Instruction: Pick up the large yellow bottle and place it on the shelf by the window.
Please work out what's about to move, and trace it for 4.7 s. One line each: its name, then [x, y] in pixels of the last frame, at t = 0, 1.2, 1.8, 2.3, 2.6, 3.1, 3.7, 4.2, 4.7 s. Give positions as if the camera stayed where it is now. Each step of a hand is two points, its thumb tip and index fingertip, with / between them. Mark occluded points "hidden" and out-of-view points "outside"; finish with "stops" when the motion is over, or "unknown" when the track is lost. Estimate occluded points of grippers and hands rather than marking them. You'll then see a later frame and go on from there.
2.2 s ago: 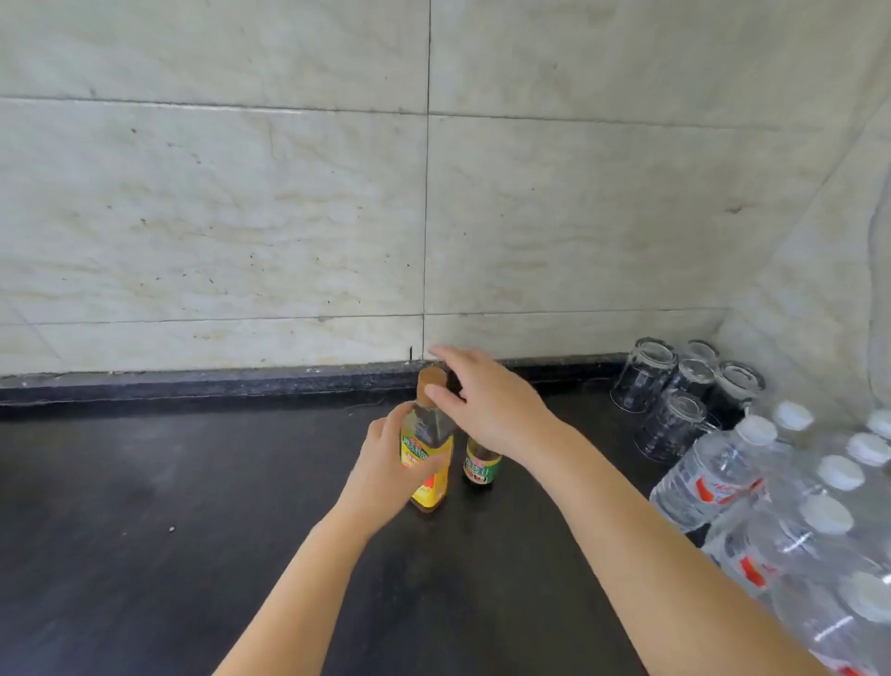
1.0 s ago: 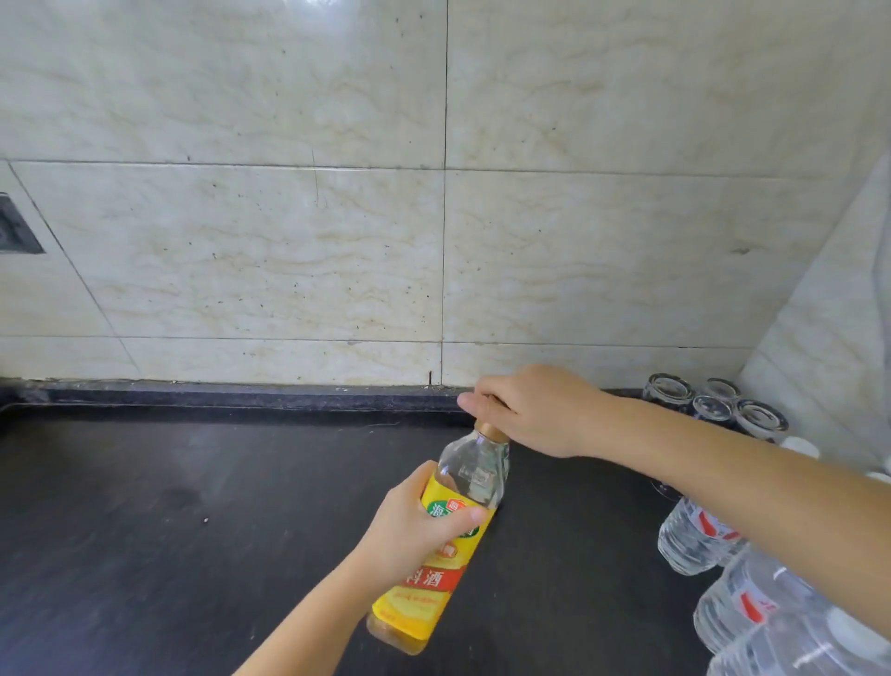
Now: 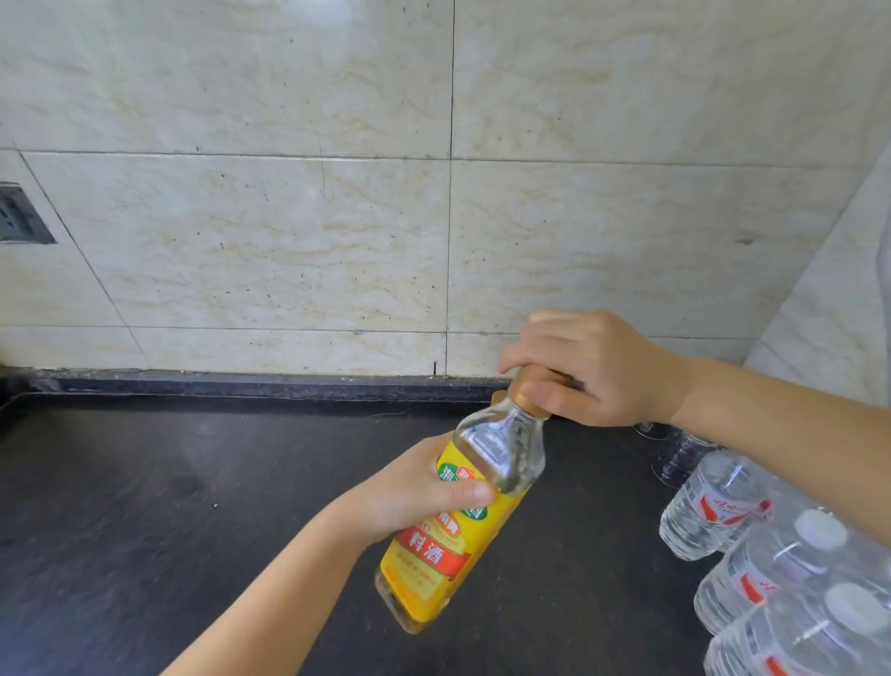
large yellow-label bottle: [464, 502] [459, 479] [469, 420] [574, 450] [533, 481] outside outside outside outside
left hand: [499, 495]/[514, 458] [505, 454]/[462, 440] [495, 405]/[472, 388] [560, 431]/[543, 406] [455, 557]/[448, 533] outside outside outside outside
right hand: [508, 368]/[507, 371] [507, 343]/[533, 375] [475, 489]/[477, 412] [550, 487]/[565, 447] [518, 532]/[527, 483] outside outside outside outside

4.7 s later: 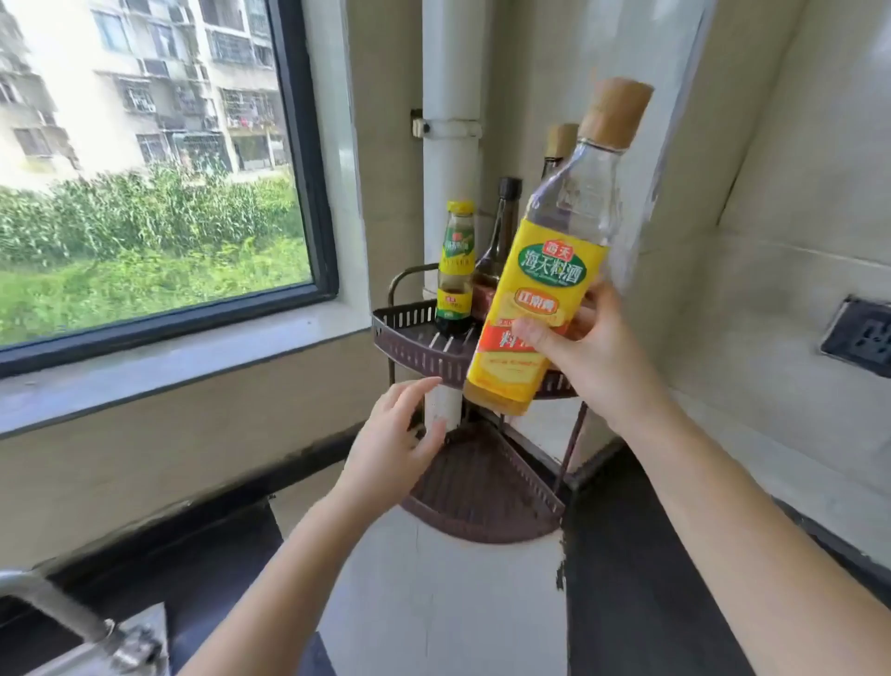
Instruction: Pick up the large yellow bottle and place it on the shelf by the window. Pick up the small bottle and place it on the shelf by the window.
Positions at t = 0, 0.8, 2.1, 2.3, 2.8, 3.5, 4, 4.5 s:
large yellow-label bottle: [553, 258] [431, 237] [511, 359] stops
left hand: [443, 419]/[442, 378] [432, 384]/[435, 341] outside outside unknown
right hand: [506, 318]/[544, 287] [430, 294]/[471, 255] outside outside unknown

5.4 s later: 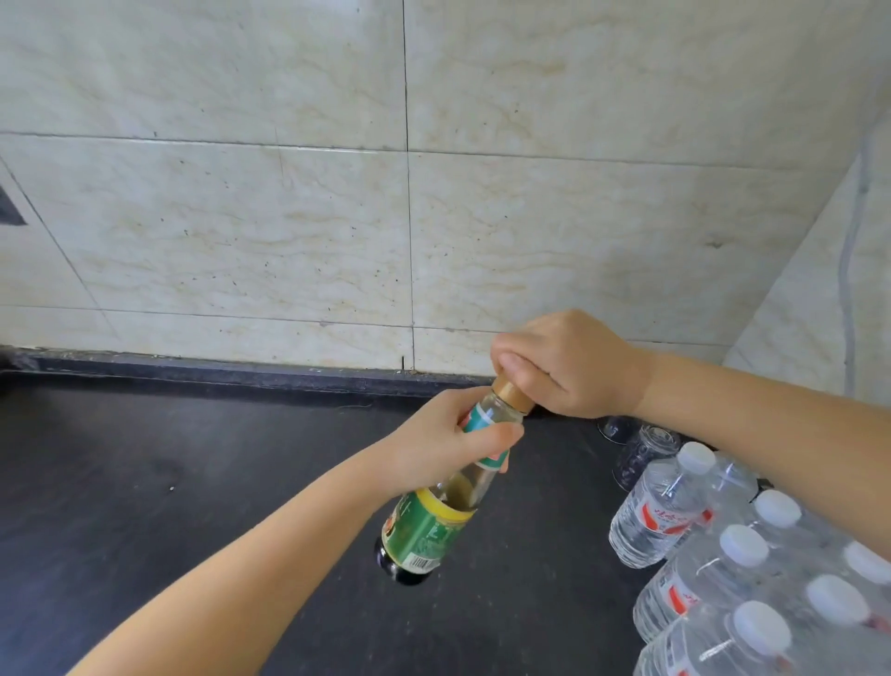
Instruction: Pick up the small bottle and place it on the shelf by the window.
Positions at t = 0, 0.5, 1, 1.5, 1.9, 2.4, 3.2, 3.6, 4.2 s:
small green-label bottle: [454, 485] [473, 516] [510, 426] [507, 454] [377, 517] outside outside outside outside
left hand: [520, 434]/[504, 442] [525, 447]/[512, 452] [547, 355]/[533, 360] [543, 398]/[525, 399] [246, 674]/[238, 632] outside outside outside outside
right hand: [499, 351]/[516, 373] [484, 386]/[514, 415] [491, 462]/[512, 413] [488, 492]/[509, 441] [350, 600]/[370, 528] outside outside outside outside

